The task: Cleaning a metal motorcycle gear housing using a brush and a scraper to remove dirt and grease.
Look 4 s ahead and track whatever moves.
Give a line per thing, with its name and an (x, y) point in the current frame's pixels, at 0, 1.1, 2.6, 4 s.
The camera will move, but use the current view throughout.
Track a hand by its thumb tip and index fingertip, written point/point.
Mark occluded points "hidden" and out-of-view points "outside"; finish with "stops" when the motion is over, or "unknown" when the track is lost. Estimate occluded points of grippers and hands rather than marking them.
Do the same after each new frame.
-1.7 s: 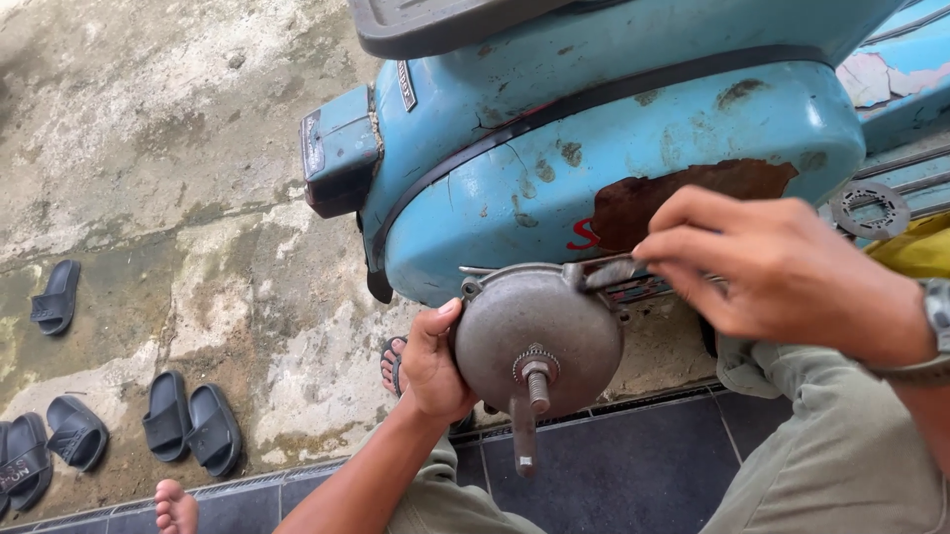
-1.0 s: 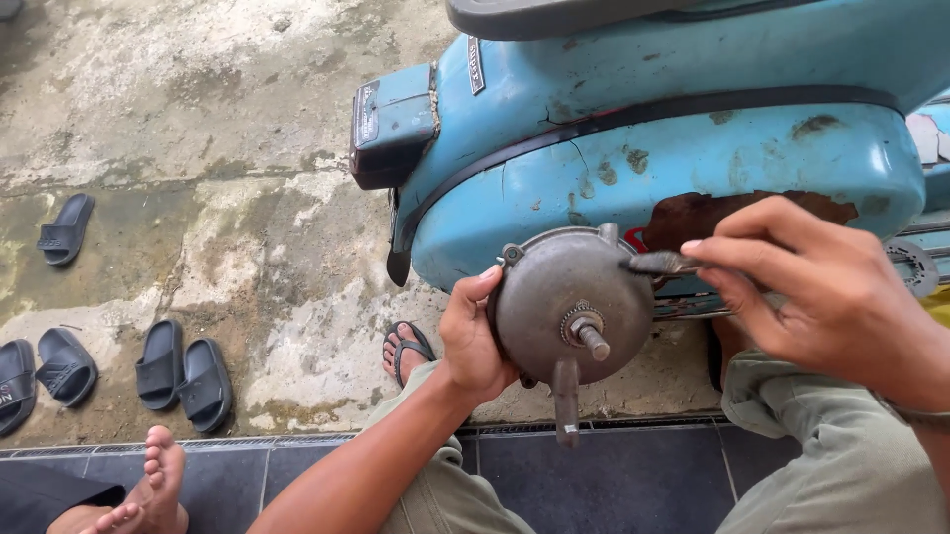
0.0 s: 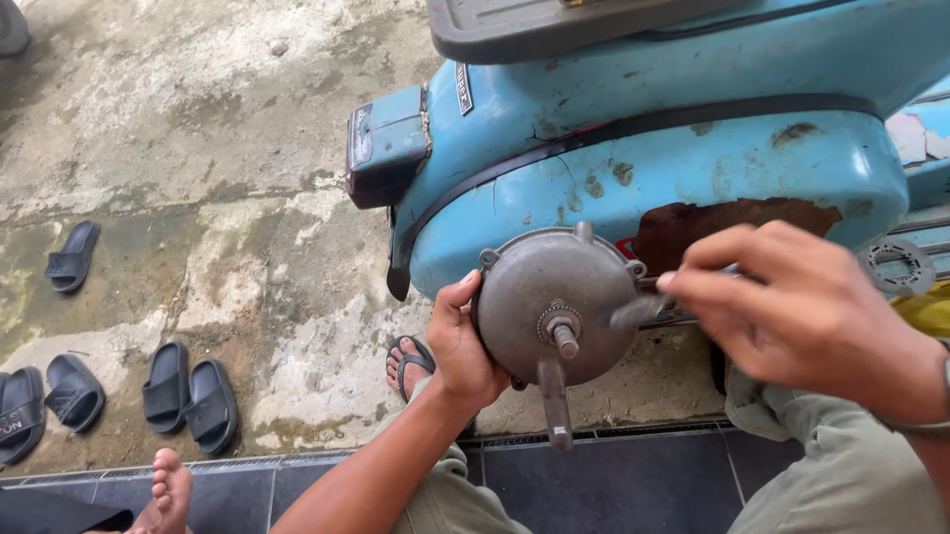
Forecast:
round gray metal gear housing: (558, 307) (553, 299) (567, 286) (569, 304)
toothbrush with blue handle: (698, 283) (679, 273) (687, 264) (646, 300)
left hand: (470, 275)/(522, 276) (467, 269)/(531, 257) (516, 278)/(569, 269) (505, 257)/(562, 261)
right hand: (693, 295)/(666, 281) (682, 294)/(660, 283) (681, 278)/(661, 270) (659, 343)/(616, 324)

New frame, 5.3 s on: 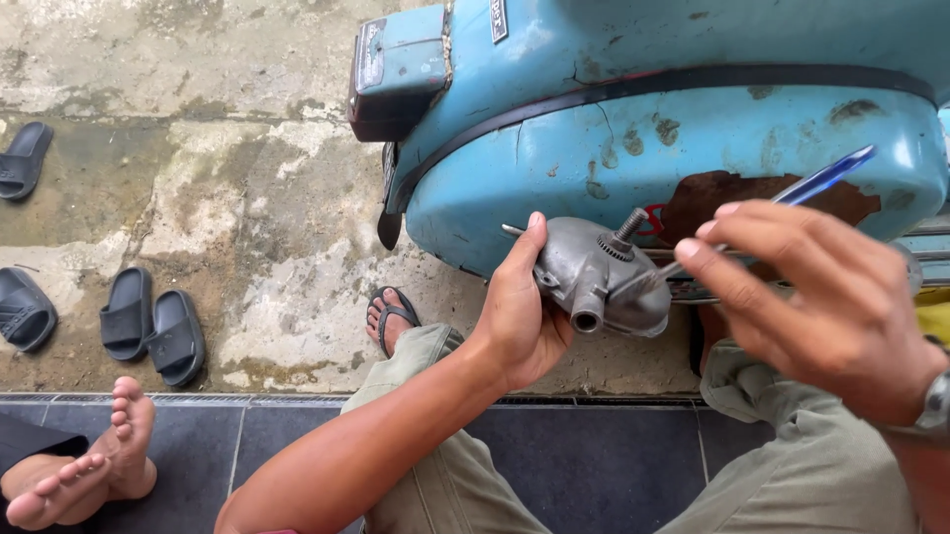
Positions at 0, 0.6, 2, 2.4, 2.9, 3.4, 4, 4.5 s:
round gray metal gear housing: (601, 276) (589, 266) (587, 265) (586, 264) (586, 264) (583, 264) (574, 263) (565, 257)
toothbrush with blue handle: (736, 227) (753, 245) (754, 272) (752, 271) (739, 277) (756, 271) (760, 273) (749, 286)
left hand: (537, 215)/(590, 245) (513, 223)/(583, 233) (506, 225)/(562, 232) (505, 222)/(570, 218) (503, 218)/(574, 209) (494, 209)/(555, 212) (480, 209)/(547, 210) (469, 210)/(533, 210)
right hand: (706, 270)/(686, 248) (718, 283)/(700, 253) (729, 289)/(714, 281) (718, 286)/(716, 280) (716, 298)/(716, 286) (749, 300)/(721, 290) (752, 290)/(734, 287) (744, 299)/(731, 294)

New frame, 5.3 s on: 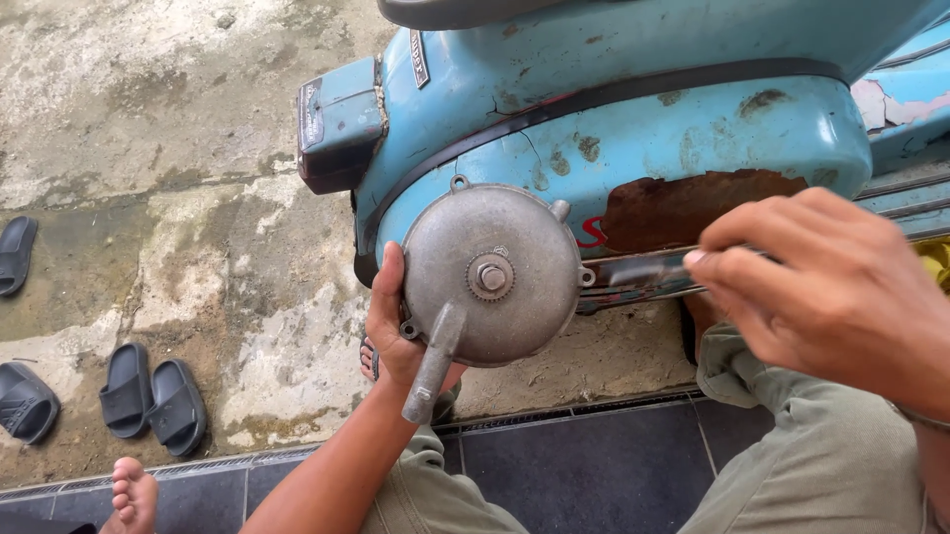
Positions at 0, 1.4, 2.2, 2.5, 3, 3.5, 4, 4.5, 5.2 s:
round gray metal gear housing: (491, 274) (515, 305) (506, 316) (516, 326) (512, 327) (509, 330) (516, 335) (523, 332) (535, 328)
toothbrush with blue handle: (701, 261) (710, 233) (693, 277) (687, 298) (673, 286) (662, 262) (662, 255) (676, 245) (723, 210)
left hand: (385, 249)/(449, 232) (417, 263)/(479, 275) (422, 311)/(482, 289) (459, 352)/(513, 352) (460, 352)/(514, 346) (456, 345)/(499, 357) (466, 334)/(490, 362) (476, 293)/(507, 357) (492, 299)/(539, 339)
right hand: (696, 277)/(704, 270) (705, 245)/(681, 247) (687, 281)/(685, 269) (665, 308)/(661, 299) (651, 298)/(642, 280) (641, 276)/(632, 262) (645, 259)/(638, 255) (635, 270)/(612, 254) (680, 216)/(640, 214)

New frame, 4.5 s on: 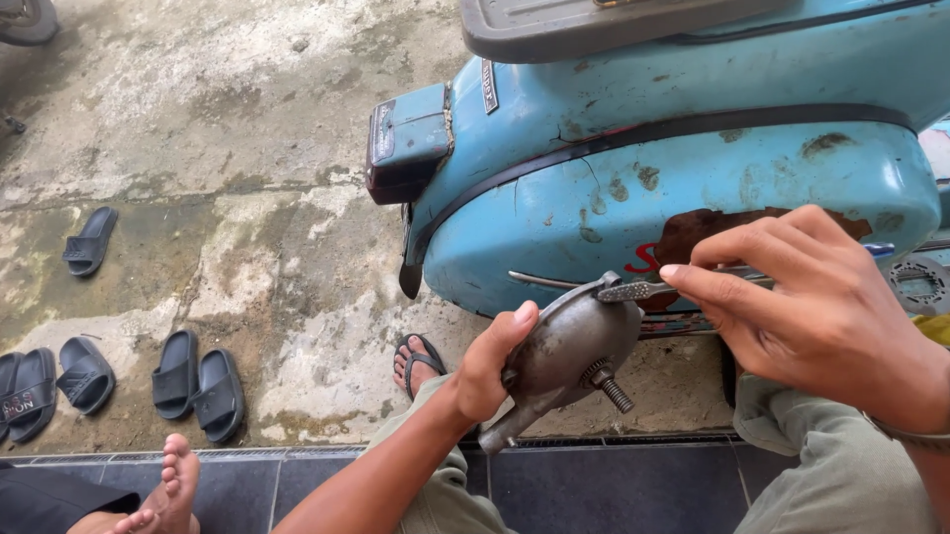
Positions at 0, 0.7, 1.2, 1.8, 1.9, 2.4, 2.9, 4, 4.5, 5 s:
round gray metal gear housing: (576, 344) (585, 342) (585, 338) (594, 347) (598, 350) (609, 356) (610, 359) (588, 358) (598, 354) (600, 344)
toothbrush with blue handle: (735, 273) (784, 243) (785, 245) (745, 232) (700, 270) (718, 245) (688, 278) (645, 309) (712, 272) (682, 316)
left hand: (534, 303)/(557, 367) (547, 311)/(588, 354) (551, 310)/(609, 339) (554, 313)/(580, 350) (564, 313)/(587, 351) (578, 297)/(641, 334) (583, 305)/(627, 350) (568, 299)/(614, 343) (571, 302)/(622, 320) (563, 287)/(609, 316)
right hand: (691, 294)/(670, 277) (740, 246)/(700, 241) (730, 250)/(702, 236) (710, 248)/(689, 243) (677, 284)/(656, 283) (707, 258)/(673, 260) (698, 293)/(646, 291) (639, 357)/(609, 339) (688, 287)/(665, 274) (675, 329)/(633, 315)

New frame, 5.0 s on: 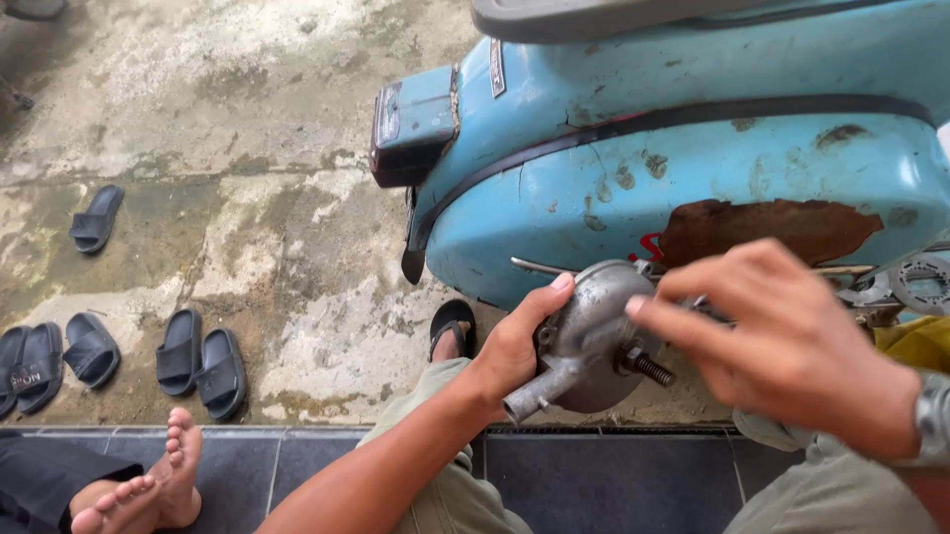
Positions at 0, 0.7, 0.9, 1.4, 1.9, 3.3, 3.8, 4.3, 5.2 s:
toothbrush with blue handle: (686, 307) (674, 283) (654, 317) (666, 301) (696, 276) (714, 272) (705, 299) (698, 308) (693, 302)
left hand: (566, 275)/(612, 306) (560, 280)/(605, 312) (561, 276)/(599, 333) (562, 271)/(602, 312) (578, 268)/(621, 302) (572, 266)/(618, 295) (577, 267)/(614, 301) (559, 258)/(607, 293) (543, 254)/(590, 277)
right hand: (678, 320)/(637, 304) (663, 300)/(639, 285) (647, 339)/(613, 314) (661, 324)/(624, 305) (674, 293)/(657, 272) (684, 290)/(670, 273) (678, 319)/(659, 295) (675, 319)/(644, 298) (678, 319)/(652, 305)

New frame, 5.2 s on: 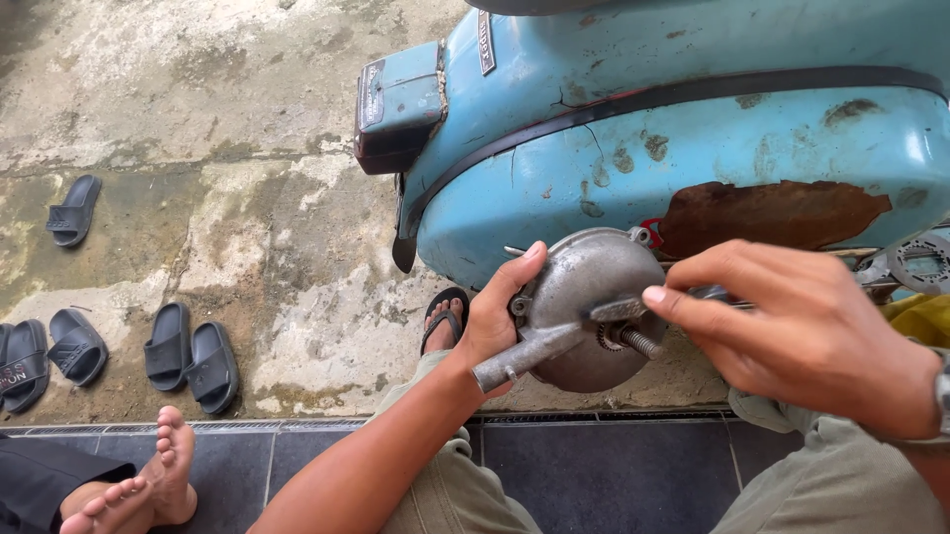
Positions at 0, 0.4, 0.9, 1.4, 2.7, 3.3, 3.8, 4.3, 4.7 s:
round gray metal gear housing: (594, 309) (592, 309) (594, 310) (596, 307) (596, 305) (591, 302) (578, 287) (576, 278) (581, 274)
toothbrush with blue handle: (698, 294) (694, 301) (700, 280) (706, 268) (724, 261) (732, 262) (719, 273) (712, 266) (713, 265)
left hand: (538, 244)/(587, 267) (537, 244)/(587, 270) (537, 243)/(591, 267) (542, 243)/(599, 267) (534, 242)/(582, 273) (520, 239)/(573, 260) (494, 235)/(545, 249) (484, 232)/(537, 239) (489, 231)/(544, 237)
right hand: (682, 311)/(654, 298) (698, 310)/(644, 303) (722, 298)/(659, 292) (709, 292)/(660, 283) (700, 278)/(674, 268) (706, 271)/(682, 266) (696, 284)/(677, 266) (695, 297)/(670, 288) (687, 284)/(664, 277)

